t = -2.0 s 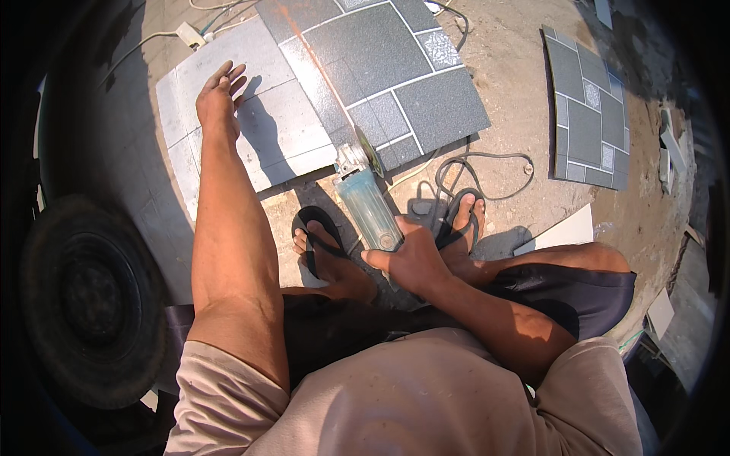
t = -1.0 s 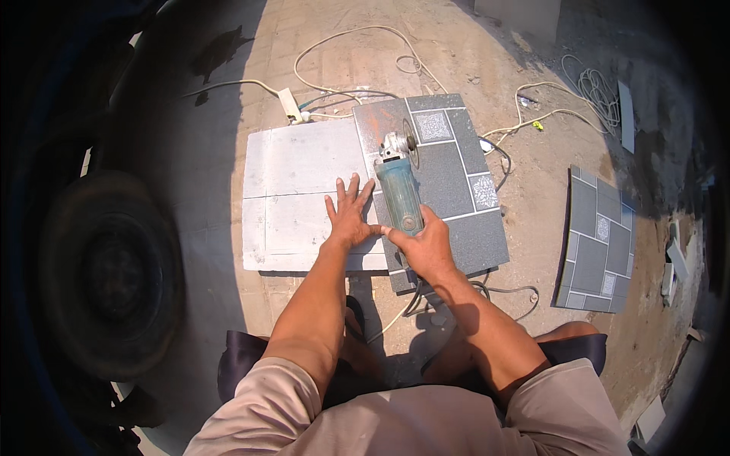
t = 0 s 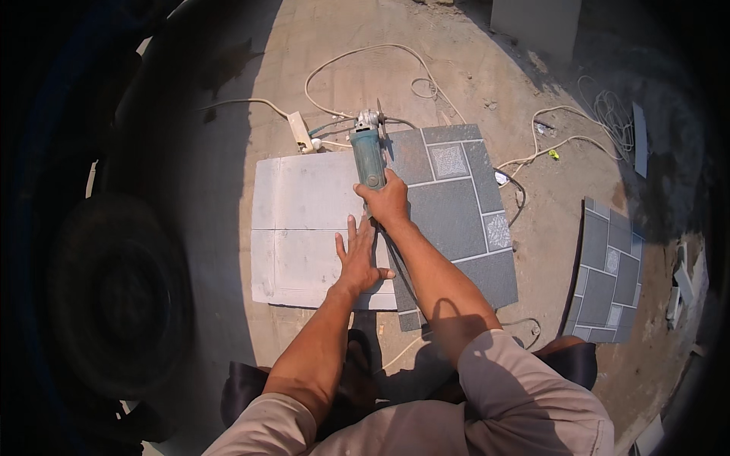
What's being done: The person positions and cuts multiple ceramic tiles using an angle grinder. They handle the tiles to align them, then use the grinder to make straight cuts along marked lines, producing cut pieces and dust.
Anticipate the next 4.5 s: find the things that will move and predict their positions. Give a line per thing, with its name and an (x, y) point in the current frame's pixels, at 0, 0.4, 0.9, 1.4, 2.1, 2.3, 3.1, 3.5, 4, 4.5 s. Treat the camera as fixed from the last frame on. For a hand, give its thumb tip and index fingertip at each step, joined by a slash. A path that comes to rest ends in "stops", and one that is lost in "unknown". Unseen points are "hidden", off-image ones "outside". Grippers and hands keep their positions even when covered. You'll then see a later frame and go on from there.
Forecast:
teal angle grinder: (368, 154) (372, 151) (373, 150) (370, 153) (372, 154) (375, 154) (375, 160) (375, 162) (377, 170) (378, 176)
right hand: (358, 188)/(377, 180) (363, 181)/(378, 179) (364, 181)/(377, 180) (362, 182)/(377, 182) (363, 185)/(377, 184) (364, 186)/(379, 186) (362, 195)/(379, 193) (362, 197)/(378, 195) (364, 206)/(388, 196) (364, 212)/(385, 204)

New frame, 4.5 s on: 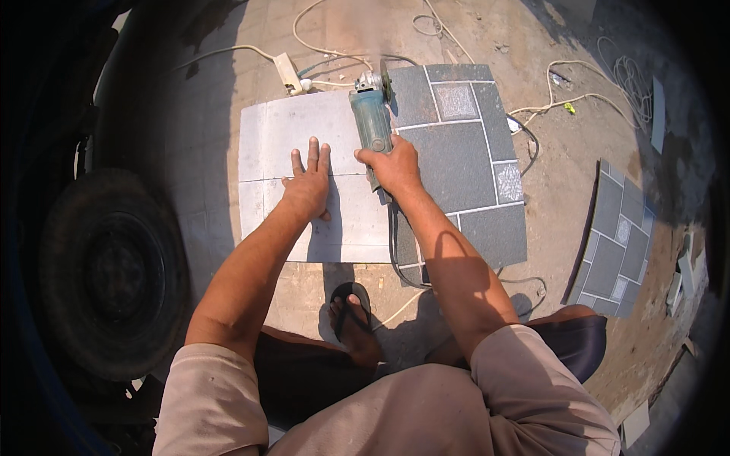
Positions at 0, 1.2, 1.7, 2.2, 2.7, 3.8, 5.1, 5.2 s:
teal angle grinder: (373, 117) (374, 133) (376, 136) (377, 150) (380, 158) (383, 174) (383, 175) (386, 188)
right hand: (358, 157)/(382, 147) (363, 173)/(380, 168) (366, 174)/(382, 170) (367, 190)/(382, 182) (368, 197)/(383, 188) (372, 216)/(388, 206) (374, 217)/(389, 206) (376, 229)/(391, 216)

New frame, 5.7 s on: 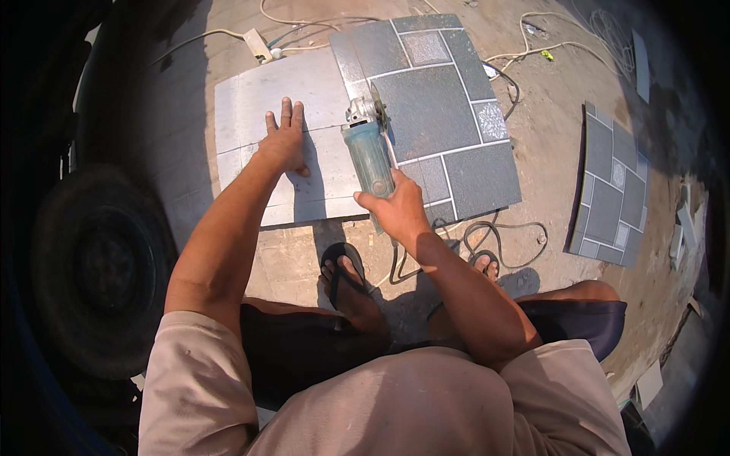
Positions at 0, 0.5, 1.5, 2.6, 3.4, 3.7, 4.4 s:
teal angle grinder: (368, 152) (377, 177) (384, 204) (385, 194) (381, 186) (375, 167) (362, 123)
left hand: (302, 174)/(299, 102) (301, 174)/(299, 102) (286, 124)/(287, 96) (284, 127)/(292, 97) (276, 122)/(291, 100) stops
right hand: (360, 195)/(377, 183) (369, 221)/(385, 205) (375, 247)/(393, 227) (378, 234)/(393, 218) (373, 225)/(386, 211) (365, 207)/(380, 191) (354, 162)/(369, 155)

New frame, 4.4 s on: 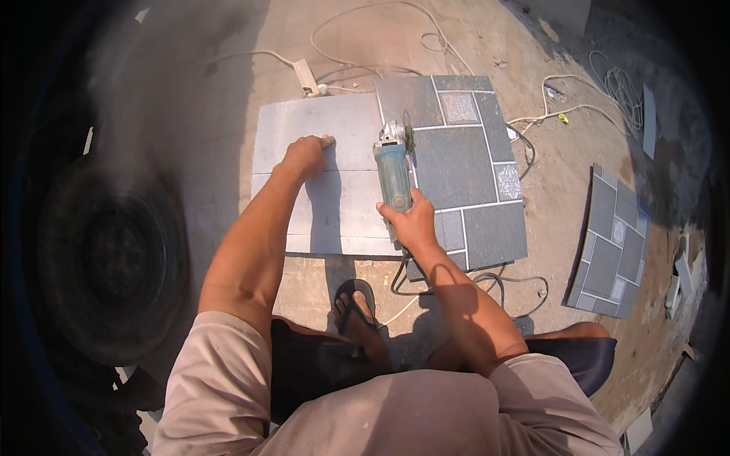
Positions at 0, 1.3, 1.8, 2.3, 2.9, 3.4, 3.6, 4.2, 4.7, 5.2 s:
teal angle grinder: (394, 170) (391, 153) (395, 182) (396, 191) (401, 234) (401, 247) (401, 249) (402, 259) (405, 269) (407, 281)
left hand: (315, 154)/(331, 141) (318, 155)/(331, 142) (313, 157)/(328, 139) (314, 158)/(329, 138) (344, 146)/(348, 123) (363, 182)/(385, 137) (363, 180)/(384, 135) (363, 172)/(384, 130) (363, 166)/(385, 126) (363, 165)/(385, 124)
right hand: (382, 206)/(395, 200) (379, 190)/(394, 185) (383, 217)/(397, 210) (385, 228)/(398, 220) (390, 269)/(410, 257) (388, 284)/(409, 272) (386, 285)/(412, 272) (391, 298)/(414, 282) (391, 307)/(411, 289) (393, 319)/(409, 301)

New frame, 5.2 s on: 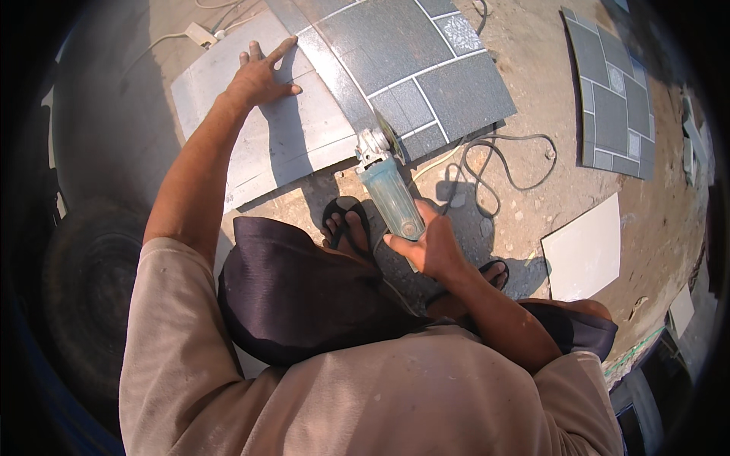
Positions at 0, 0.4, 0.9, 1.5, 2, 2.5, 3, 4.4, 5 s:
teal angle grinder: (389, 190) (393, 201) (392, 200) (372, 169) (383, 187) (386, 189) (389, 193) (414, 223) (500, 177)
left hand: (295, 91)/(297, 41) (295, 91)/(296, 41) (296, 91)/(296, 39) (295, 93)/(295, 41) (293, 91)/(294, 40) (294, 89)/(294, 38) (293, 89)/(294, 37) (296, 90)/(302, 37) (325, 85)/(339, 73)
right hand: (389, 238)/(401, 211) (395, 248)/(406, 221) (395, 250)/(405, 220) (374, 214)/(388, 192) (387, 234)/(401, 207) (389, 235)/(401, 211) (392, 238)/(403, 214) (420, 268)/(433, 238) (489, 221)/(495, 204)

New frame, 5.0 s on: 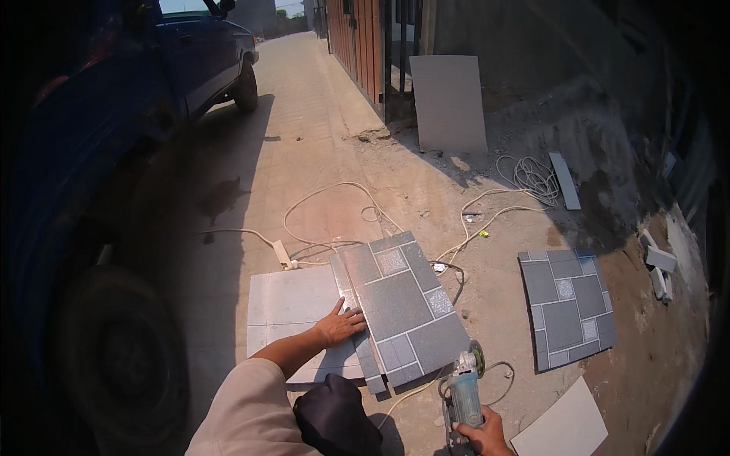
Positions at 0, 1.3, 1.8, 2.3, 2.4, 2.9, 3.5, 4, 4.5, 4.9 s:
teal angle grinder: (465, 396) (466, 367) (351, 318) (299, 304) (300, 304) (299, 306) (300, 307) (304, 314) (301, 308) (300, 307)
narrow grey tile strip: (356, 324) (278, 310) stops
left hand: (353, 329)/(364, 324) (287, 315)/(278, 305) (291, 313)/(282, 299) stops
right hand: (458, 427)/(463, 415) (458, 399)/(465, 386) (350, 349)/(359, 337) (301, 331)/(311, 324) (301, 330)/(311, 324) (302, 331)/(312, 324) (302, 333)/(312, 326) (305, 339)/(316, 332) (303, 333)/(313, 326) (302, 332)/(313, 326)

